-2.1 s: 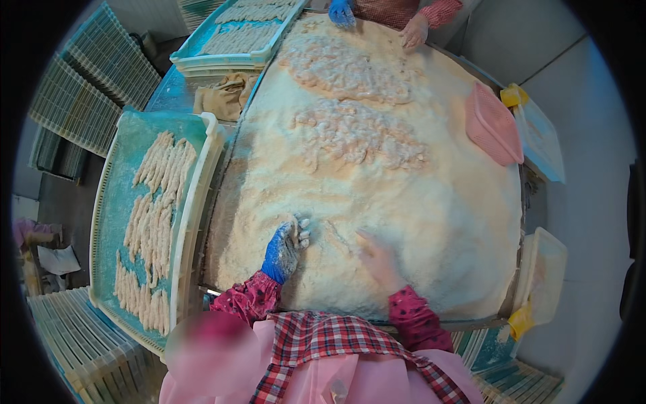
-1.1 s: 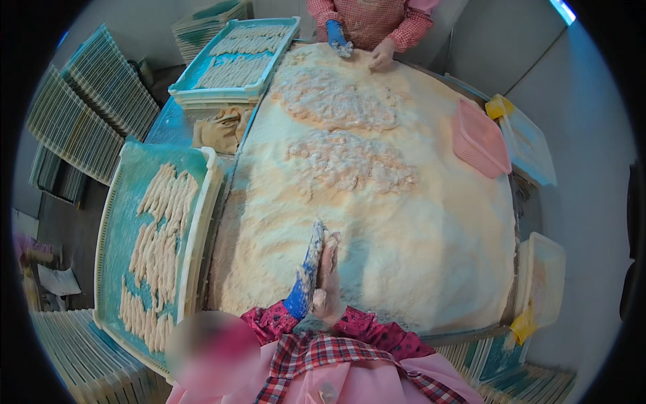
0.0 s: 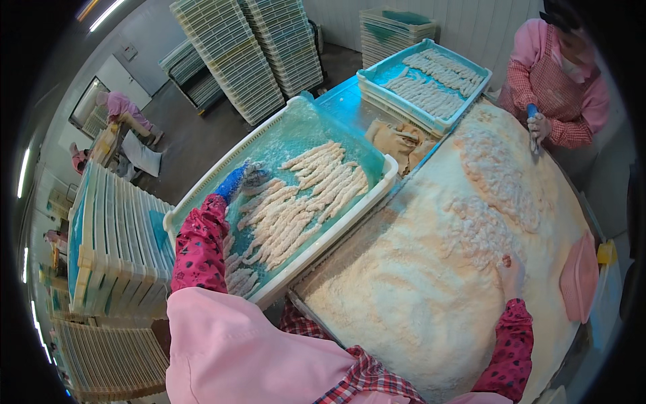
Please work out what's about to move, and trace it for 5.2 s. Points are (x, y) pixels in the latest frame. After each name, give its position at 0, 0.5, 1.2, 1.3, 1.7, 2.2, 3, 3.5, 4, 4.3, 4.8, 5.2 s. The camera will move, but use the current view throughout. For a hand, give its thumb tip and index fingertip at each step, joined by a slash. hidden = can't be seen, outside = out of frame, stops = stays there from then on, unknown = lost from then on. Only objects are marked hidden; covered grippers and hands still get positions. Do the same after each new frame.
floured chicken strip: (504, 260) (435, 318) (445, 321) (439, 319) (422, 304) (426, 314) (367, 312) (243, 175) hidden hidden hidden hidden
floured chicken strip: hidden hidden (503, 280) (499, 290) (445, 328) (436, 325) (420, 320) (418, 334) (413, 334) (413, 334) (423, 313) (410, 314)
left hand: (256, 166)/(266, 174) (276, 196)/(285, 182) (429, 326)/(446, 316) (418, 317)/(430, 307) (409, 307)/(417, 300) (418, 313)/(427, 302) (370, 292)/(378, 286) (236, 165)/(245, 165) (240, 183)/(244, 179) (293, 213)/(299, 197) (418, 320)/(428, 309) (416, 313)/(424, 310)
right hand: (503, 266)/(505, 258) (435, 341)/(438, 325) (498, 286)/(502, 278) (492, 293)/(498, 288) (446, 332)/(458, 323) (409, 321)/(439, 300) (428, 335)/(434, 323) (421, 339)/(422, 327) (464, 327)/(475, 316) (442, 334)/(447, 319) (455, 343)/(459, 331) (442, 339)/(449, 328)

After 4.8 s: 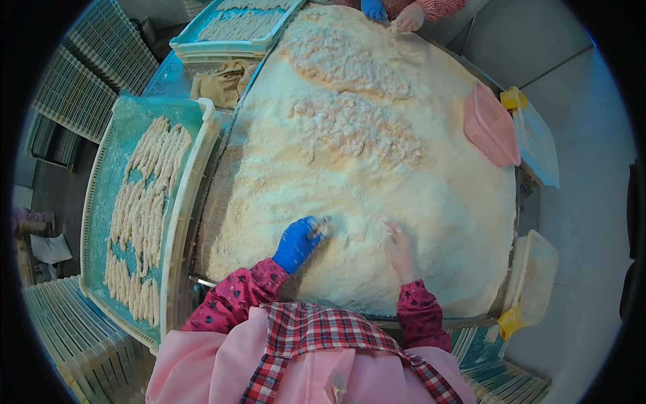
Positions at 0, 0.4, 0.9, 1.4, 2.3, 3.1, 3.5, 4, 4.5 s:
floured chicken strip: (325, 226) (312, 233) (324, 228) (315, 228) (300, 219) (137, 133) hidden hidden hidden
floured chicken strip: hidden hidden hidden hidden hidden hidden hidden (381, 189) (341, 262)
left hand: (322, 235)/(326, 219) (315, 230)/(321, 223) (327, 240)/(324, 228) (305, 209)/(319, 194) (274, 194)/(297, 183) (127, 121)/(135, 115) (140, 138)/(133, 128) (136, 145)/(137, 128) (154, 137)/(153, 119)
right hand: (379, 237)/(376, 223) (363, 240)/(363, 226) (360, 233)/(356, 221) (325, 247)/(326, 221) (330, 189)/(350, 157) (378, 209)/(376, 193) (340, 232)/(342, 204) (382, 196)/(382, 182) (345, 260)/(352, 236)

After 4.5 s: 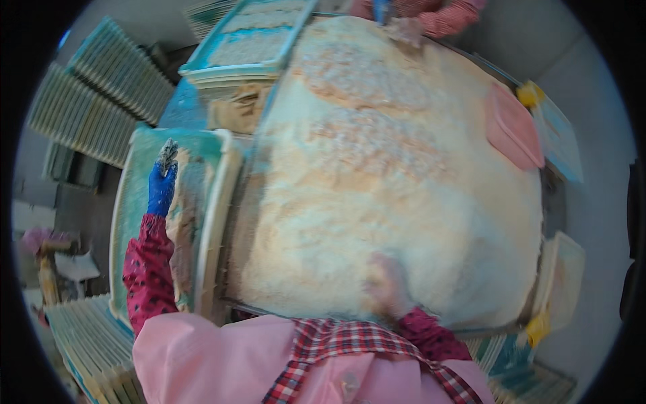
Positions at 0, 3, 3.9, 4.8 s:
floured chicken strip: (371, 283) (324, 246) (355, 248) (154, 157)
left hand: (177, 166)/(175, 148) (312, 216)/(333, 219) (346, 264)/(352, 231) (142, 147)/(155, 144)
right hand: (375, 281)/(382, 257) (401, 231)/(403, 219) (348, 289)/(362, 236) (431, 165)/(431, 162)

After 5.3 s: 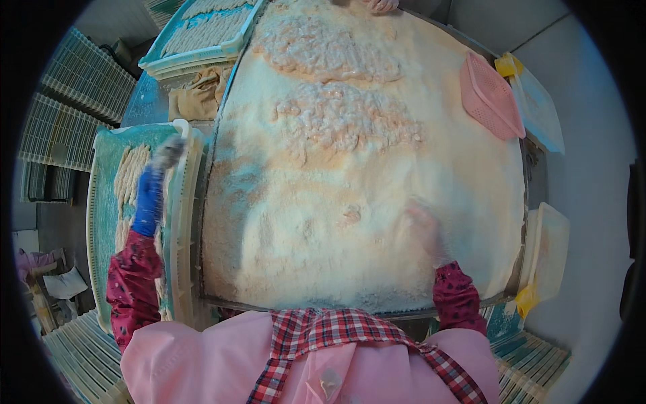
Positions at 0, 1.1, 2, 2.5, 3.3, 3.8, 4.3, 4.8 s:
floured chicken strip: (351, 215) (338, 219) (308, 226) (304, 230) (326, 235) (327, 232) (146, 251) (126, 291)
floured chicken strip: hidden (413, 139) (392, 211) (359, 234) hidden hidden hidden hidden
floured chicken strip: hidden hidden hidden hidden hidden hidden (410, 149) (398, 172)
left hand: (161, 160)/(173, 144) (336, 223)/(332, 214) (306, 244)/(306, 223) (299, 242)/(299, 225) (315, 238)/(318, 210) (314, 221)/(330, 210) (124, 248)/(134, 236) (103, 277)/(100, 267)
right hand: (403, 228)/(399, 217) (417, 143)/(418, 135) (393, 215)/(395, 200) (371, 240)/(367, 223) (340, 248)/(335, 223) (321, 238)/(326, 199) (412, 147)/(409, 141) (393, 184)/(392, 179)

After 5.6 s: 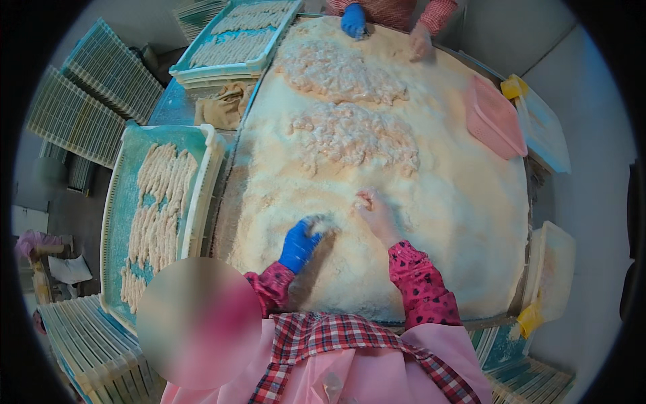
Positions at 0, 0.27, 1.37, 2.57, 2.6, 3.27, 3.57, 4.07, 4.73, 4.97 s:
floured chicken strip: (321, 225) (299, 235) (279, 254) hidden hidden hidden hidden hidden hidden hidden
floured chicken strip: (361, 201) (349, 245) hidden (363, 235) (360, 240) (307, 218) (327, 234) (303, 237) (311, 216) (326, 218)
left hand: (323, 232)/(321, 217) (295, 247)/(294, 230) (262, 237)/(281, 230) (323, 282)/(341, 269) (327, 278)/(345, 267) (291, 221)/(291, 205) (320, 245)/(327, 229) (299, 214)/(310, 207) (299, 209)/(312, 191) (315, 264)/(321, 212)
right hand: (362, 204)/(365, 191) (359, 249)/(356, 236) (332, 221)/(332, 208) (374, 242)/(369, 233) (380, 241)/(374, 232) (356, 225)/(352, 212) (355, 234)/(354, 222) (367, 235)/(369, 228) (312, 249)/(319, 221) (313, 258)/(320, 211)

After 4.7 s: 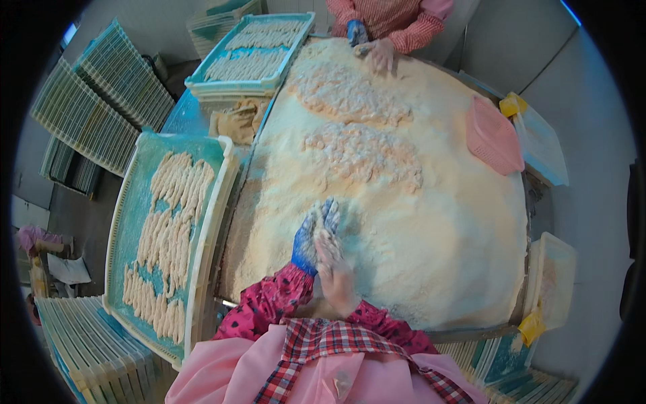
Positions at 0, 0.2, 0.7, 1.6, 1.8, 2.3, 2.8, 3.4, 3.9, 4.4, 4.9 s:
floured chicken strip: (322, 228) (340, 228) (334, 236) (143, 163) hidden hidden hidden hidden hidden hidden hidden
floured chicken strip: hidden hidden hidden (430, 169) (449, 178) (366, 240) (345, 241) (313, 241) (320, 223) (330, 240) (340, 250)
floured chicken strip: hidden hidden hidden hidden hidden hidden (427, 196) (387, 249) (367, 243) hidden hidden
left hand: (310, 222)/(322, 206) (329, 270)/(336, 222) (323, 247)/(331, 222) (125, 165)/(134, 160) (141, 151)/(145, 150) (287, 204)/(294, 194) (342, 252)/(344, 237) (315, 254)/(314, 237) (326, 223)/(332, 222) (321, 233)/(337, 226) (331, 248)/(340, 232)
right hand: (324, 259)/(330, 232) (326, 265)/(333, 222) (327, 276)/(352, 221) (421, 167)/(422, 162) (447, 175)/(448, 169) (372, 245)/(370, 233) (418, 195)/(421, 191) (386, 256)/(386, 242) (366, 253)/(366, 236) (341, 259)/(339, 243) (330, 254)/(331, 227)

